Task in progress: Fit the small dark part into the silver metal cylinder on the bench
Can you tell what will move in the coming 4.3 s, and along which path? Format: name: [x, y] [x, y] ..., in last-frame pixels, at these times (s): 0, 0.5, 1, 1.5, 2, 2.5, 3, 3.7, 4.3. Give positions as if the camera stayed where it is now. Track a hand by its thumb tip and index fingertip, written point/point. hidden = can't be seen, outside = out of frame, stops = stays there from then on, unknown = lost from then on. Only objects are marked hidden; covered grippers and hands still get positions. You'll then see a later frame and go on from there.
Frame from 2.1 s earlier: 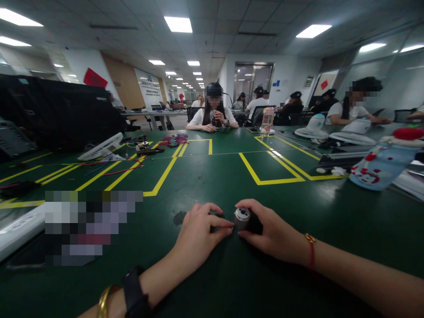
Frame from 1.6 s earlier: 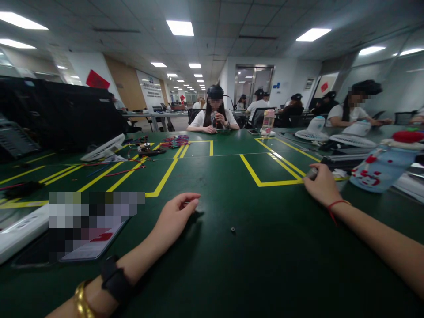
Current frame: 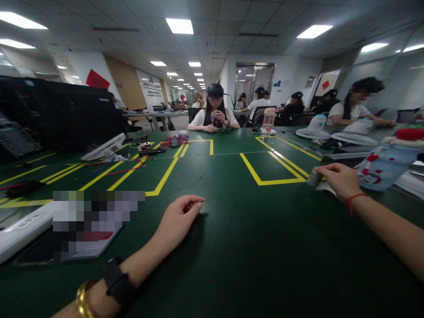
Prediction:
silver metal cylinder: [315, 178] [315, 178] [315, 178] [314, 178] [243, 208] [234, 219] [240, 218] [309, 175] [306, 179]
left hand: [201, 203]/[204, 201] [201, 203]/[204, 201] [202, 203]/[205, 202] [202, 204]/[205, 204] [203, 204]/[206, 205] [231, 214]/[236, 209] [228, 225]/[231, 221] [202, 197]/[207, 200] [204, 198]/[208, 202]
right hand: [316, 169]/[320, 169] [315, 167]/[319, 165] [316, 170]/[318, 168] [316, 171]/[315, 167] [245, 208]/[240, 194] [234, 234]/[232, 198] [242, 232]/[238, 203] [298, 174]/[307, 168] [231, 230]/[228, 226]

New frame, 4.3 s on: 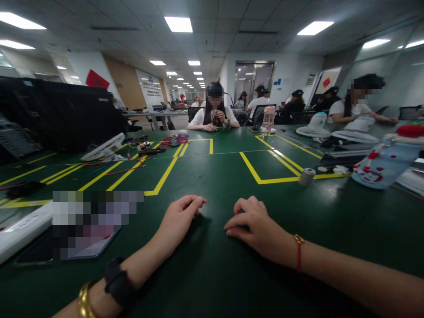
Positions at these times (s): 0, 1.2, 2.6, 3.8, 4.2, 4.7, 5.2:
silver metal cylinder: [306, 178] [306, 178] [231, 217] [252, 206] [304, 175] [300, 180] [300, 180]
small dark part: [226, 230] hidden [232, 211] [228, 228] [228, 228] hidden hidden
left hand: [203, 197]/[207, 202] [204, 199]/[207, 204] [206, 200]/[210, 205] [220, 215]/[222, 211] [200, 196]/[202, 199] [201, 198]/[204, 202] [201, 199]/[205, 203]
right hand: [231, 230]/[227, 225] [306, 167]/[309, 169] [237, 226]/[227, 205] [253, 209]/[251, 193] [292, 176]/[303, 169] [250, 206]/[246, 207] [306, 166]/[309, 172]

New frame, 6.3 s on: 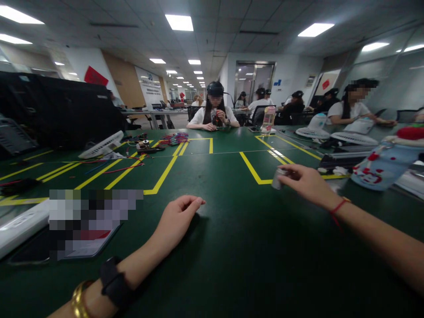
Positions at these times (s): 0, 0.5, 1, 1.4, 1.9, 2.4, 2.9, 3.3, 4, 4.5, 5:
silver metal cylinder: [279, 178] [234, 220] [241, 219] [241, 219] [308, 183] [310, 183] [310, 183] [310, 183] [310, 183] [310, 183] [307, 181]
small dark part: hidden [235, 213] [228, 208] [232, 226] [231, 229] [232, 222] hidden hidden hidden hidden hidden
left hand: [203, 198]/[205, 203] [218, 207]/[223, 206] [227, 210]/[229, 211] [231, 227]/[234, 224] [201, 198]/[205, 202] [203, 199]/[207, 205] stops
right hand: [280, 179]/[279, 171] [240, 229]/[230, 204] [242, 228]/[236, 207] [241, 231]/[238, 212] [299, 179]/[308, 174] [240, 222]/[234, 222] [312, 171]/[313, 175] [314, 169]/[316, 173] unknown

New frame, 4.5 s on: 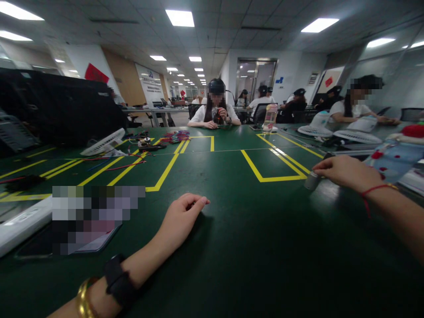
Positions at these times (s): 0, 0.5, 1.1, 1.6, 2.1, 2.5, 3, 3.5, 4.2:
silver metal cylinder: [312, 181] [309, 179] [239, 216] [239, 218] [243, 219] [306, 181] [311, 183] stops
small dark part: hidden hidden [239, 209] [238, 210] [234, 228] [233, 229] [229, 228] hidden hidden
left hand: [207, 198]/[209, 203] [206, 198]/[209, 203] [225, 205]/[232, 204] [235, 205]/[238, 206] [236, 231]/[233, 225] [197, 186]/[202, 192] [198, 188]/[202, 195] stops
right hand: [315, 170]/[316, 170] [303, 174]/[308, 172] [242, 229]/[239, 197] [241, 232]/[236, 203] [243, 228]/[242, 211] [299, 179]/[309, 175] [236, 227]/[230, 226] [312, 172]/[314, 175] unknown

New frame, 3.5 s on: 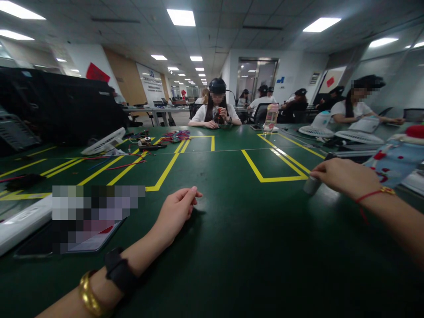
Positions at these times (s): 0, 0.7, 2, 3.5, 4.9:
silver metal cylinder: [312, 185] [312, 185] [239, 222] [316, 183] [316, 183]
small dark part: hidden hidden [241, 213] [230, 229] hidden
left hand: [198, 188]/[202, 196] [198, 189]/[202, 197] [241, 216]/[244, 215] [201, 189]/[205, 197] [201, 190]/[205, 198]

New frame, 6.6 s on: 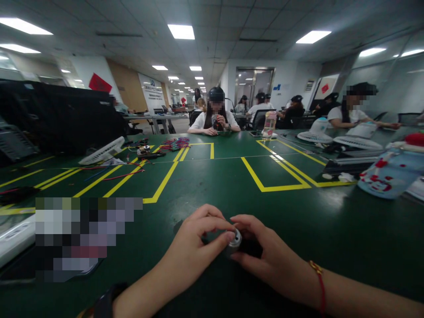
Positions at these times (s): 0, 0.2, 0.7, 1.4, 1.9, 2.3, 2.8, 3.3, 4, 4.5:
silver metal cylinder: [234, 242] [239, 241] [274, 201] [327, 195] [327, 195] [327, 195] [327, 195] [301, 187] [236, 237] [267, 211]
small dark part: [236, 233] [232, 223] [234, 246] [230, 249] hidden hidden hidden hidden [236, 228] [234, 243]
left hand: [234, 233]/[240, 233] [229, 225]/[233, 228] [217, 218]/[221, 219] [195, 199]/[198, 204] [194, 200]/[199, 205] [195, 201]/[199, 205] [196, 202]/[199, 206] [198, 203]/[201, 207] [234, 221]/[237, 223] [225, 227]/[228, 221]
right hand: [238, 260]/[229, 223] [246, 255]/[235, 230] [275, 205]/[275, 194] [237, 245]/[231, 243] [331, 184]/[333, 185] [331, 183]/[336, 186] [327, 181]/[334, 182] [301, 187]/[298, 180] [239, 253]/[232, 216] [266, 216]/[266, 204]

